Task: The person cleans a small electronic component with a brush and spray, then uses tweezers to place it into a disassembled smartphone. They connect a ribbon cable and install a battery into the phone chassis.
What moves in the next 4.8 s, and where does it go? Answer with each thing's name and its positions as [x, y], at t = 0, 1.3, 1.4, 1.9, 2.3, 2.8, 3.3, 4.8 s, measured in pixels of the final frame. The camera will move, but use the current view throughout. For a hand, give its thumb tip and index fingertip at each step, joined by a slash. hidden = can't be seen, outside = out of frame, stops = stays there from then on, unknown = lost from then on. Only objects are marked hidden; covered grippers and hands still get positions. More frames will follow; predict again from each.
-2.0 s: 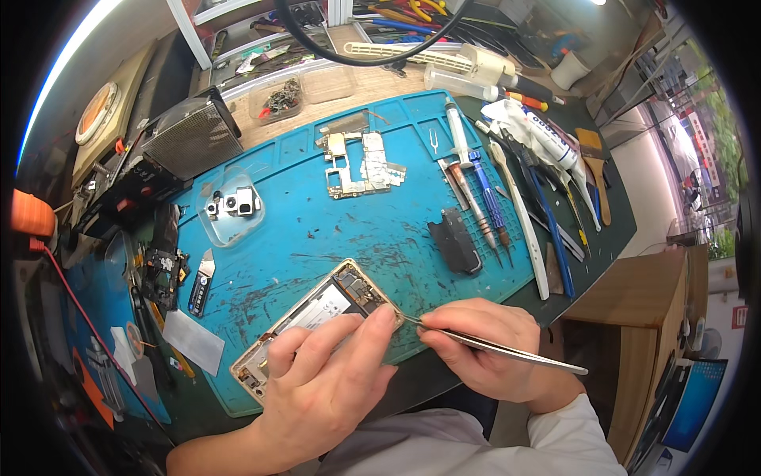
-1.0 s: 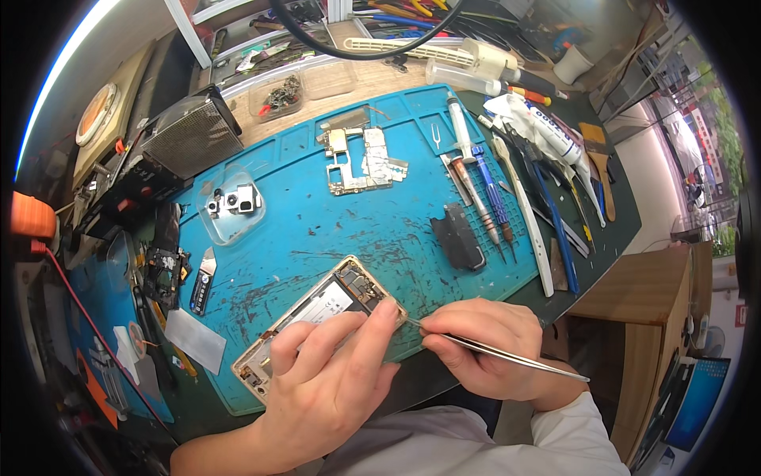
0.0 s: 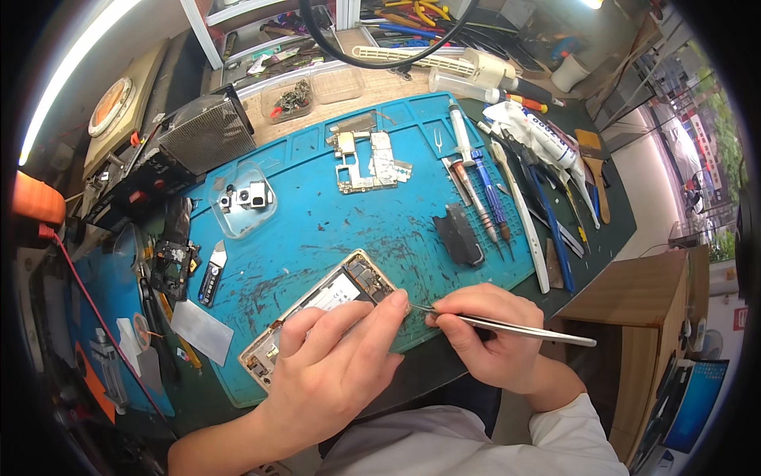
long silver tweezers: [509, 328] [495, 308] [500, 306] [510, 249] [510, 235] stops
opened smartphone chassis: [321, 322] [331, 320] [331, 318] [329, 315] [321, 307] stops
black speaker module: [458, 236] [458, 236] [458, 236] [458, 236] [458, 236] [450, 233] [409, 340] [374, 344]
blue toothbrush: [552, 220] [552, 220] [552, 220] [552, 220] [552, 220] [552, 220] [552, 220] [538, 188]
left hand: [378, 362]/[393, 294] [364, 349]/[348, 256] [363, 347]/[345, 254] [366, 344]/[354, 250] [156, 268]/[161, 262] [208, 287]/[199, 261] [368, 346]/[394, 343] [363, 342]/[379, 324]
right hand: [432, 321]/[438, 306] [425, 309]/[424, 290] [432, 309]/[430, 288] [519, 220]/[501, 190] [533, 220]/[526, 194] [453, 236]/[460, 210] [432, 317]/[403, 297] [547, 228]/[553, 205]

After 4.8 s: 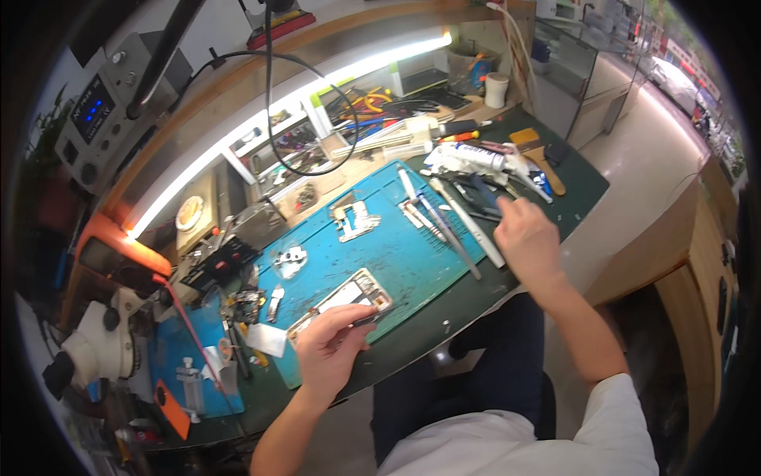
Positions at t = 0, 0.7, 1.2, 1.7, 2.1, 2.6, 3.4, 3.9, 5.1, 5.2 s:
opened smartphone chassis: [340, 308] [340, 308] [340, 308] [340, 308] [340, 308] [352, 313] [356, 312] [357, 310] [346, 314] [347, 315]
black speaker module: [365, 319] [350, 326] [365, 319] [373, 317] [383, 308] [398, 266] [427, 247] [417, 245] [374, 297] [376, 298]
blue toothbrush: [490, 196] [383, 348] [413, 324] [498, 205] [499, 224] stops
left hand: [367, 328]/[370, 310] [351, 330]/[342, 316] [344, 332]/[344, 321] [349, 324]/[356, 313] [374, 335]/[372, 311] [366, 338]/[346, 284] [370, 340]/[354, 280] [369, 339]/[355, 278] [376, 339]/[386, 316] [377, 340]/[392, 318]
right hand: [504, 222]/[502, 203] [433, 373]/[414, 341] [443, 371]/[428, 339] [512, 223]/[509, 197] [392, 291]/[379, 279] [424, 255]/[407, 241] [438, 254]/[442, 249] [434, 241]/[437, 236] [385, 293]/[378, 277] [386, 292]/[375, 277]

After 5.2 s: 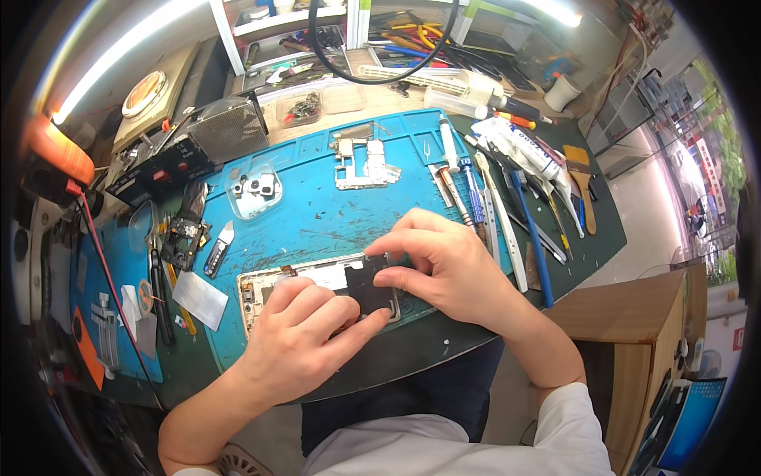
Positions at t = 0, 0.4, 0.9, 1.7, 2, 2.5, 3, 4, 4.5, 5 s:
left hand: [351, 335]/[379, 315] [344, 334]/[374, 315] [333, 335]/[368, 317] [346, 337]/[363, 312] [347, 333]/[364, 311] [347, 327]/[360, 306] [347, 332]/[363, 310] [341, 340]/[368, 318] [351, 338]/[370, 318] [354, 343]/[374, 320]
right hand: [381, 277]/[372, 253] [371, 281]/[367, 255] [370, 281]/[372, 259] [364, 273]/[362, 258] [363, 270]/[366, 258] [364, 269]/[368, 261] [366, 275]/[366, 259] [376, 277]/[379, 262] [379, 281]/[377, 261] [388, 281]/[382, 249]

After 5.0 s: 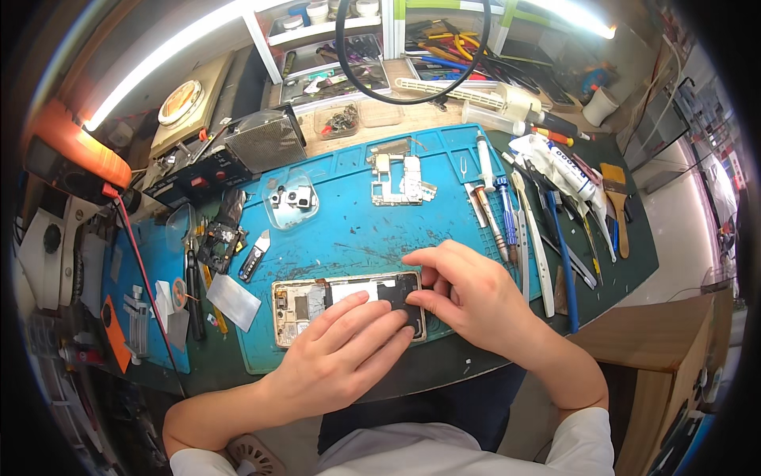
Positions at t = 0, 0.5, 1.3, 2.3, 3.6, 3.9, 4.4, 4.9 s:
opened smartphone chassis: [348, 309] [348, 310] [348, 310] [358, 312] [365, 321] [363, 320] [360, 321] [357, 322]
black speaker module: [401, 300] [399, 302] [410, 302] [424, 299] [433, 302] stops
left hand: [378, 354]/[400, 334] [378, 348]/[399, 327] [365, 310]/[375, 278] [406, 367]/[417, 327] [419, 375]/[424, 333] [418, 376]/[424, 332] [419, 370]/[420, 330] [417, 380]/[421, 332]
right hand: [417, 297]/[413, 266] [417, 289]/[417, 271] [401, 318]/[409, 276] [427, 299]/[426, 274] [436, 300]/[431, 279] [437, 301]/[429, 278] [425, 291]/[429, 279] [422, 292]/[426, 278]

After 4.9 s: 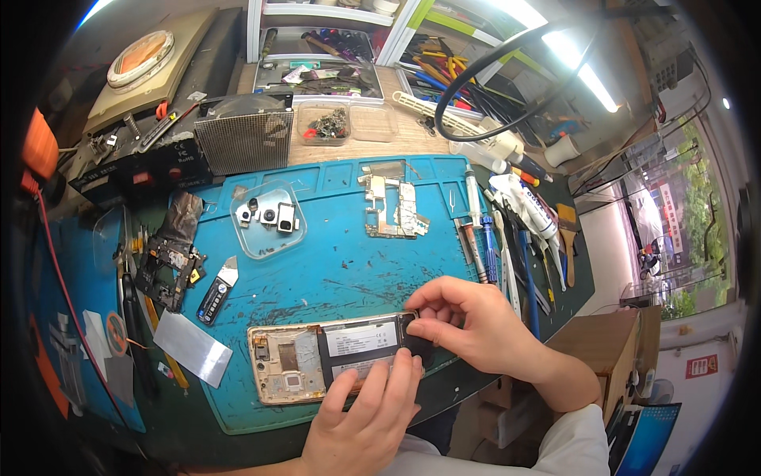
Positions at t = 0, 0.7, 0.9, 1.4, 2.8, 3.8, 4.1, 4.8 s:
black speaker module: [417, 340] [419, 342] [420, 342] [417, 341] [428, 345] [466, 330] [460, 337] [435, 344]
left hand: [404, 410]/[409, 366] [399, 409]/[404, 370] [398, 406]/[398, 370] [393, 407]/[393, 370] [393, 412]/[401, 401] [380, 409]/[398, 393] [378, 407]/[395, 389] [386, 404]/[398, 374]
right hand: [409, 327]/[409, 311] [414, 329]/[409, 314] [413, 329]/[409, 316] [412, 331]/[410, 318] [413, 326]/[407, 315] [434, 314]/[425, 307] [426, 323]/[415, 316] [412, 322]/[408, 316]

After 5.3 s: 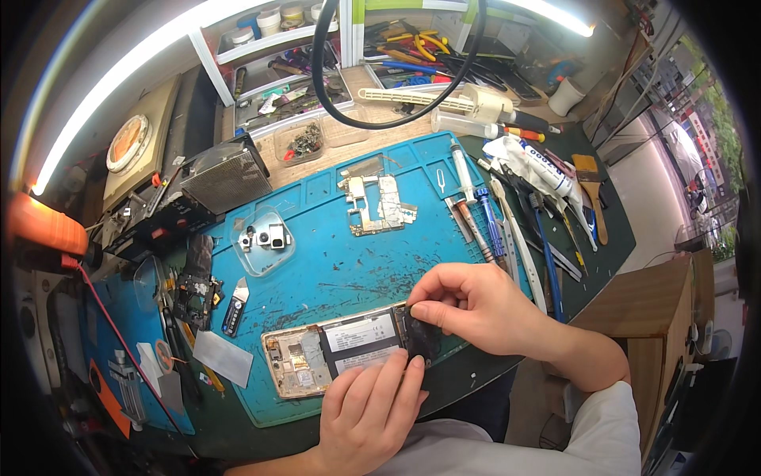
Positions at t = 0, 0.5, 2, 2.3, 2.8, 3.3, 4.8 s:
black speaker module: [422, 333] [423, 334] [457, 294] [457, 294] [457, 294] [457, 294] hidden
slim shiny metal tweezers: [587, 225] [587, 225] [587, 225] [587, 225] [589, 224] [420, 307] [404, 305]
left hand: [410, 394]/[413, 364] [410, 393]/[414, 364] [399, 388]/[400, 358] [400, 389]/[400, 359] [409, 389]/[407, 358] [415, 390]/[403, 351] [414, 392]/[401, 352]
right hand: [416, 313]/[415, 306] [419, 314]/[416, 307] [554, 178]/[557, 173] [576, 226]/[580, 218] [595, 232]/[588, 214] [457, 293]/[446, 286] [430, 297]/[422, 289]

